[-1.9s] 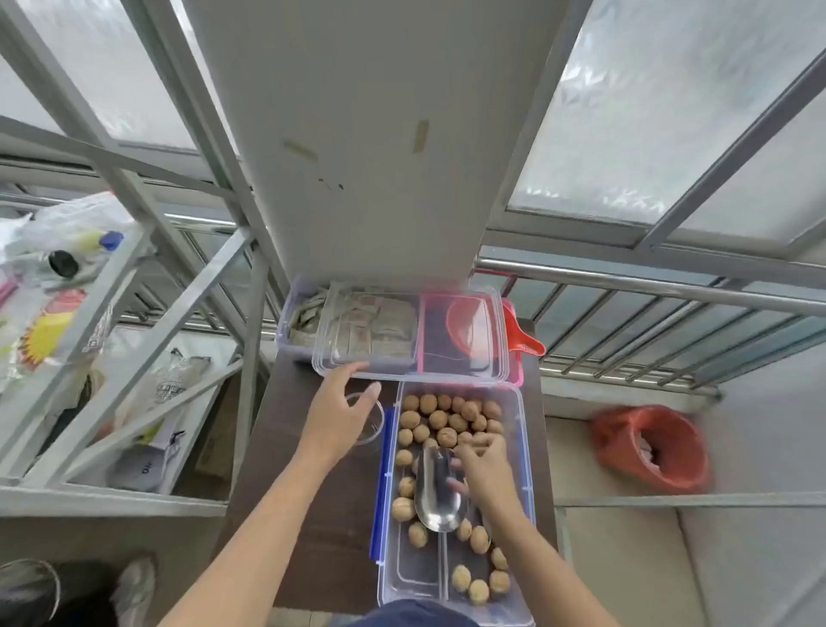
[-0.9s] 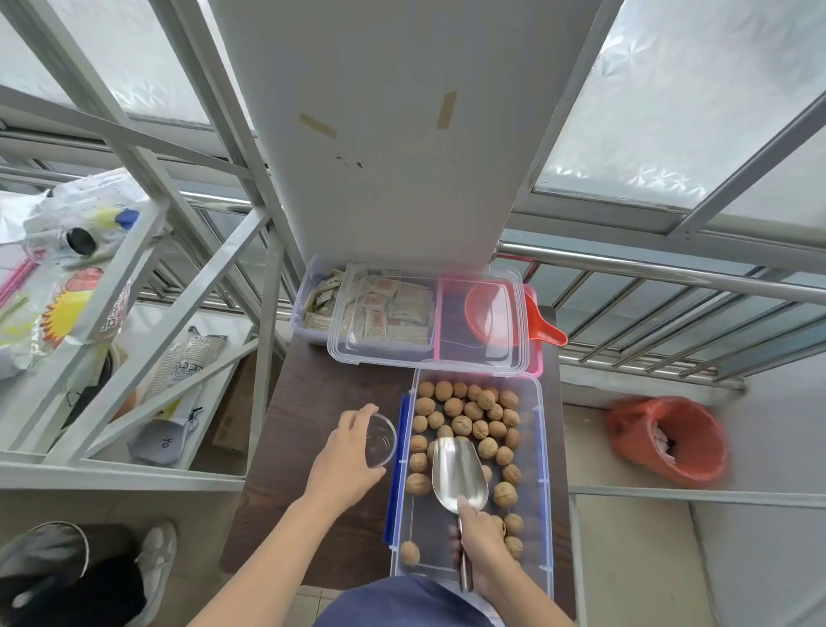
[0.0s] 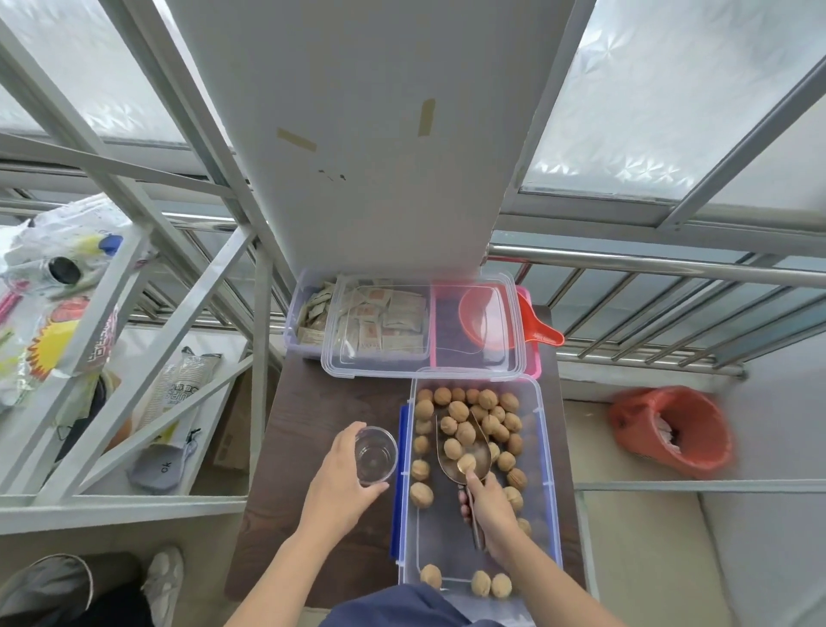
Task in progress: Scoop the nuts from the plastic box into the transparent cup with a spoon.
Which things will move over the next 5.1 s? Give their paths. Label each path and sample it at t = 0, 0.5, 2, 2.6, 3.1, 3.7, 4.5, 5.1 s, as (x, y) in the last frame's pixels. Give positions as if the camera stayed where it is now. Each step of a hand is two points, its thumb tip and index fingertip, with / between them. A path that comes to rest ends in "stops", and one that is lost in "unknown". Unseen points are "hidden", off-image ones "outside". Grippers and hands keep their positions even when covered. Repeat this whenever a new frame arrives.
metal scoop: (463, 452) (460, 480) (447, 454) (446, 482) (448, 486) (478, 445) (457, 477) (453, 481)
scooped walnuts: (460, 437) (461, 477) (384, 461) (379, 464) (377, 461) (384, 456) (383, 458) (382, 462)
left hand: (390, 482)/(364, 422) (396, 483)/(382, 424) (391, 487)/(388, 423) stops
right hand: (470, 473)/(462, 488) (489, 495)/(498, 513) (458, 482)/(452, 479) (475, 500)/(471, 507) (475, 499)/(475, 494) (474, 464)/(461, 468) (483, 503)/(476, 501) (485, 491)/(480, 484)

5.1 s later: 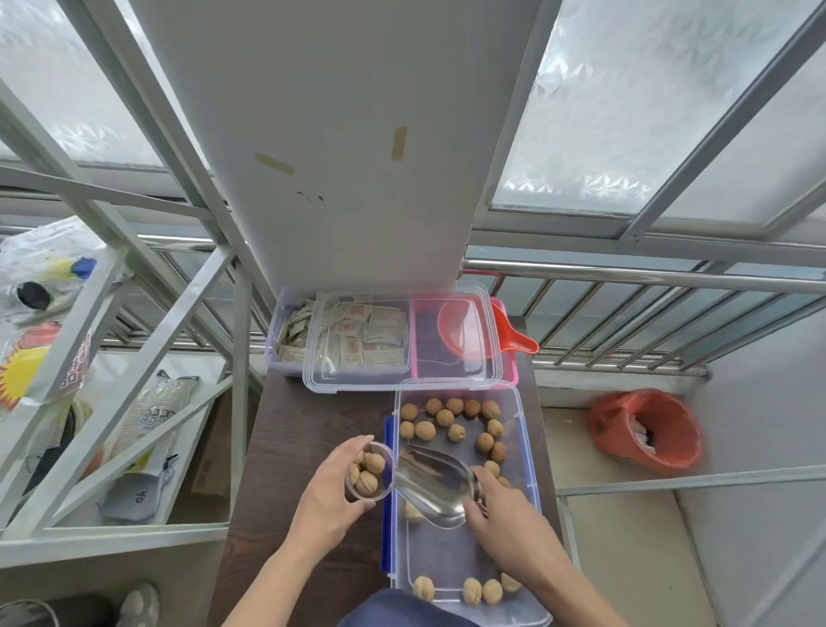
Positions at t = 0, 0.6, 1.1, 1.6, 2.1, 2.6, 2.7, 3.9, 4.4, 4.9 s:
metal scoop: (436, 487) (431, 516) (428, 457) (438, 474) (425, 480) (466, 493) (463, 478) (457, 487) (407, 473) (416, 464)
right hand: (468, 496)/(463, 490) (450, 528)/(459, 540) (438, 481)/(436, 474) (468, 494)/(456, 489) (447, 485)/(451, 489) (477, 515)/(471, 530) (472, 497)/(464, 509) (487, 509)/(475, 507) (435, 476)/(432, 452) (442, 465)/(443, 423)

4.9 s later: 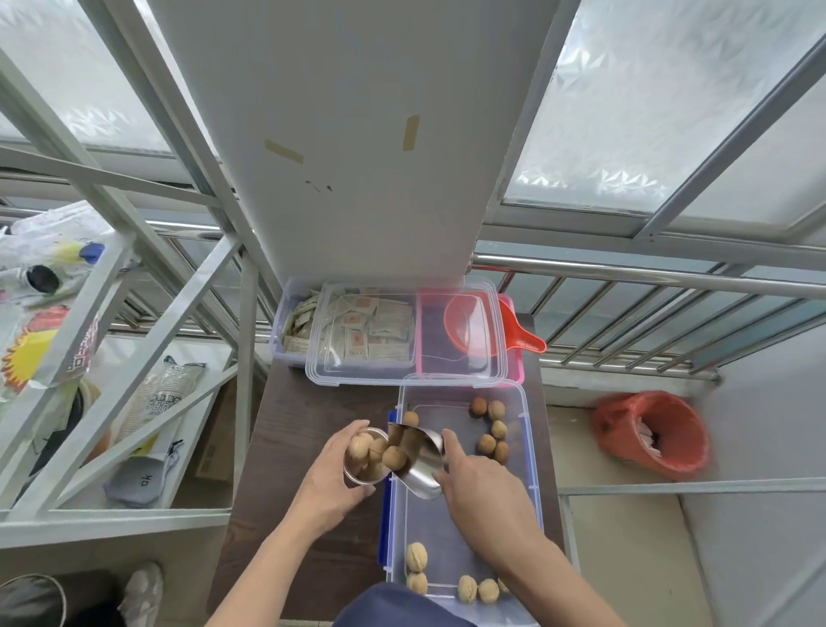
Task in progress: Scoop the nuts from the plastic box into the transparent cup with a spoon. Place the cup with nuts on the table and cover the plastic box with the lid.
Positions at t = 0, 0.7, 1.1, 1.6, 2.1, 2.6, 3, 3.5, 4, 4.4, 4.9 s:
metal scoop: (417, 462) (399, 477) (460, 471) (454, 501) (457, 483) (454, 481) (445, 466) stops
clear plastic box lid: (407, 335) (407, 335) (407, 335) (407, 335) (407, 335) (407, 335) (407, 335) (407, 335) (414, 338) (590, 423) (484, 505)
left hand: (372, 492)/(370, 423) (382, 493)/(357, 423) (370, 490)/(371, 447) (360, 490)/(358, 442) (377, 483)/(336, 420) (370, 479)/(345, 421) (366, 485)/(330, 442) (372, 465)/(336, 427) (413, 401)/(439, 378) (551, 452)/(546, 418) (446, 499)/(423, 443)
right hand: (443, 463)/(446, 421) (423, 482)/(421, 433) (486, 480)/(484, 444) (478, 502)/(482, 496) (474, 512)/(461, 515) (465, 514)/(464, 501) (454, 496)/(455, 487) (456, 507)/(464, 473) (515, 493)/(498, 469) (578, 490)/(575, 453) (538, 500)/(552, 521)

